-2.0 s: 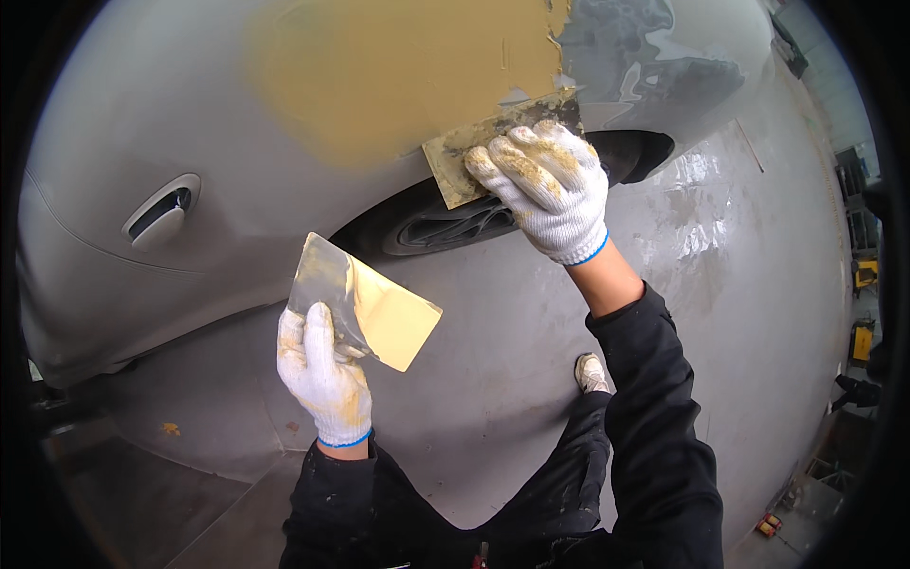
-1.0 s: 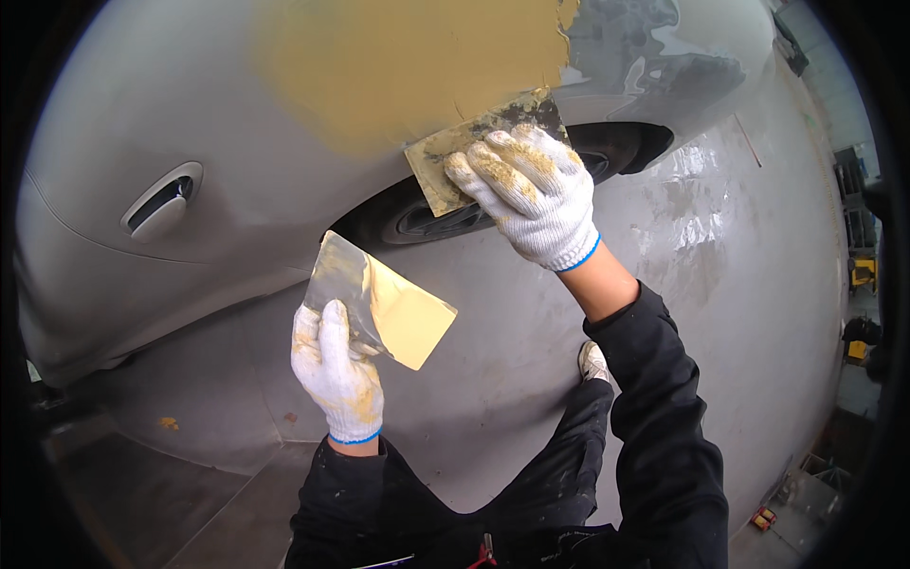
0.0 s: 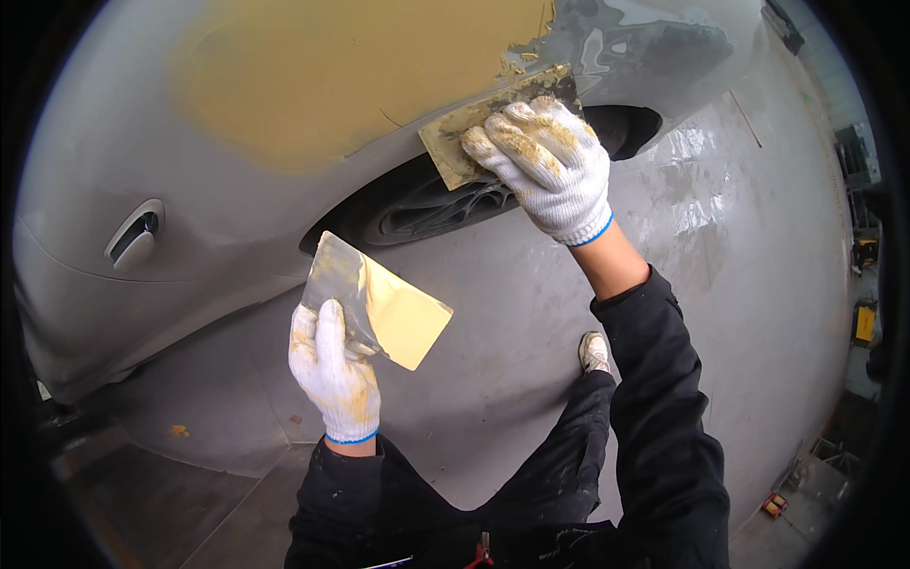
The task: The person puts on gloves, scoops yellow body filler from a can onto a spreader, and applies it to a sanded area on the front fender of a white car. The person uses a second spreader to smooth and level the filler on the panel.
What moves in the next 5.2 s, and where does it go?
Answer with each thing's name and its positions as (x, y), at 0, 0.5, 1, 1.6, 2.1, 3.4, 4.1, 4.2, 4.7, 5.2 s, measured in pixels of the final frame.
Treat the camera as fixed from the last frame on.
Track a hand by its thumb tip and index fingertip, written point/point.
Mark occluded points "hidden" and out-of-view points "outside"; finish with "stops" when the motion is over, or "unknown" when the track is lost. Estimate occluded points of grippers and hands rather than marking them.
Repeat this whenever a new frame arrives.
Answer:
metal spreader loaded with yellow filler: (377, 300) (334, 337) (343, 302) (342, 295) (245, 311) (341, 272) (408, 294) (405, 280) (412, 246) (363, 249)
metal spreader smeared with filler residue: (500, 127) outside (461, 158) (625, 322) outside outside hidden outside (633, 79) outside
left hand: (330, 309)/(335, 284) (279, 344)/(284, 315) (293, 322)/(298, 298) (265, 302)/(279, 287) (159, 332)/(174, 296) (272, 284)/(283, 268) (304, 312)/(319, 268) (306, 297)/(321, 253) (345, 262)/(358, 235) (271, 267)/(296, 232)
right hand: (493, 159)/(473, 145) outside (466, 191)/(426, 173) (632, 330)/(617, 326) (711, 0)/outside (500, 18)/outside unknown

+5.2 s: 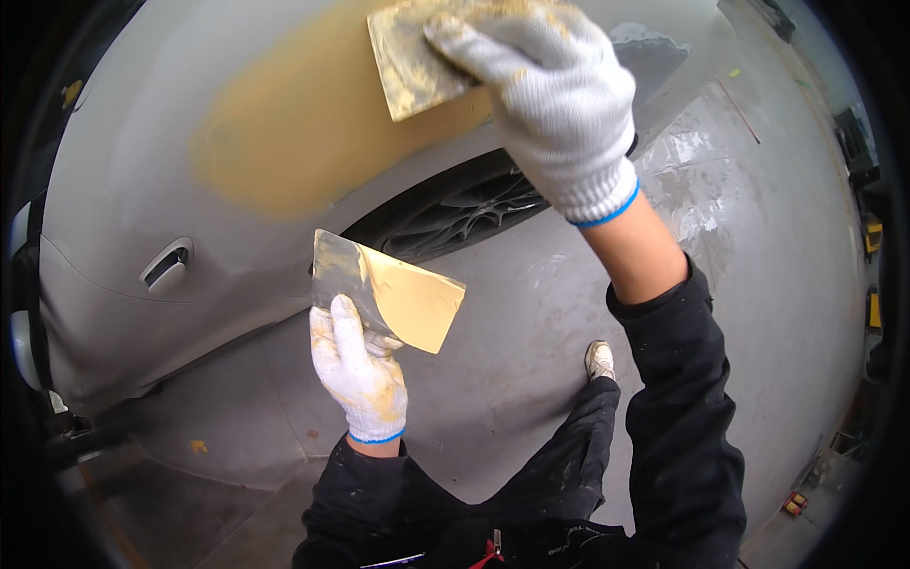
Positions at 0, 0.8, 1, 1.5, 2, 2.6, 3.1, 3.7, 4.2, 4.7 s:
metal spreader loaded with yellow filler: (384, 292) (369, 306) (317, 337) (338, 315) (361, 303) (405, 269) (629, 214) (457, 382) (405, 312) (485, 203)
metal spreader smeared with filler residue: (458, 51) (496, 303) (498, 119) (432, 177) outside (559, 187) (729, 238) (708, 154) (542, 204) (568, 113)
left hand: (338, 302)/(348, 283) (324, 319)/(329, 299) (274, 359)/(285, 335) (297, 327)/(303, 308) (313, 316)/(323, 289) (360, 286)/(350, 248) (597, 215)/(600, 241) (418, 408)/(428, 393) (373, 331)/(372, 316) (443, 214)/(448, 190)
right hand: (487, 65)/(446, 34) (521, 301)/(492, 280) (579, 143)/(497, 81) (440, 207)/(407, 187) (561, 4)/outside (568, 197)/(566, 160) (725, 251)/(739, 229) (725, 165)/(716, 138) (560, 207)/(545, 206) (565, 136)/(554, 119)

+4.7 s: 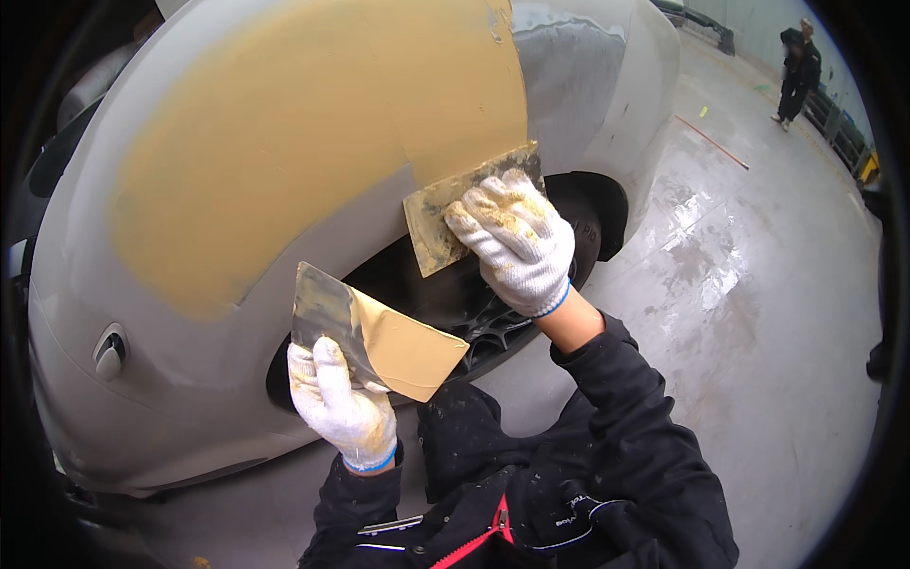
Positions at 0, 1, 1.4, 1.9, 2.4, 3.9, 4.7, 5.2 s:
metal spreader loaded with yellow filler: (374, 333) (385, 472) (464, 370) (500, 373) (500, 395) (842, 110) hidden hidden
metal spreader smeared with filler residue: (473, 208) hidden (573, 119) (630, 283) (771, 232) (797, 75) hidden (748, 19)
left hand: (324, 348)/(328, 323) (320, 493)/(328, 479) (406, 398)/(405, 385) (449, 395)/(454, 394) (427, 463)/(417, 425) unknown

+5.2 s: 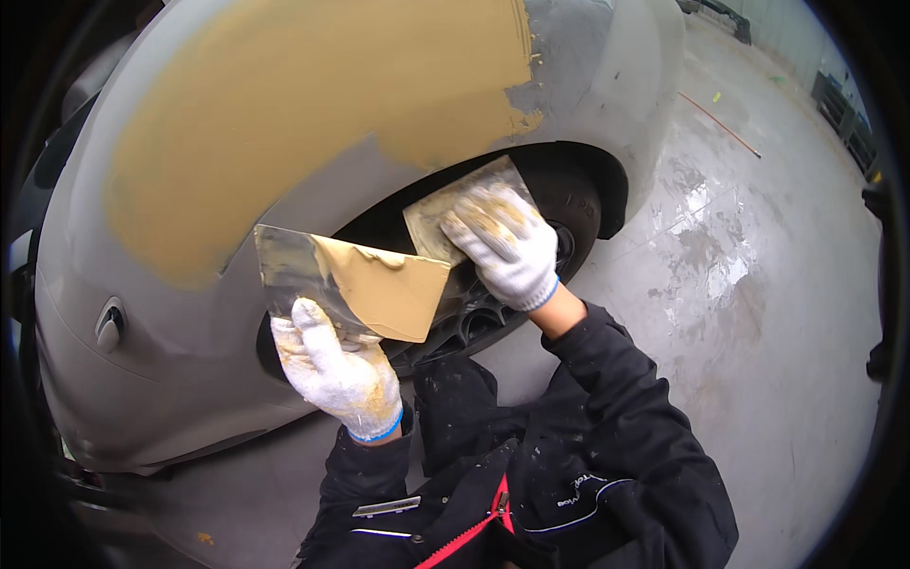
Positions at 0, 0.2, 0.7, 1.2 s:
metal spreader loaded with yellow filler: (351, 286) (422, 269) (439, 205) (371, 251)
metal spreader smeared with filler residue: (469, 213) (530, 217) (527, 233) hidden
left hand: (295, 313)/(305, 295) (368, 276)/(377, 276) (416, 228)/(414, 217) (306, 267)/(315, 249)
right hand: (471, 240)/(444, 222) (521, 240)/(515, 202) (557, 276)/(518, 247) outside

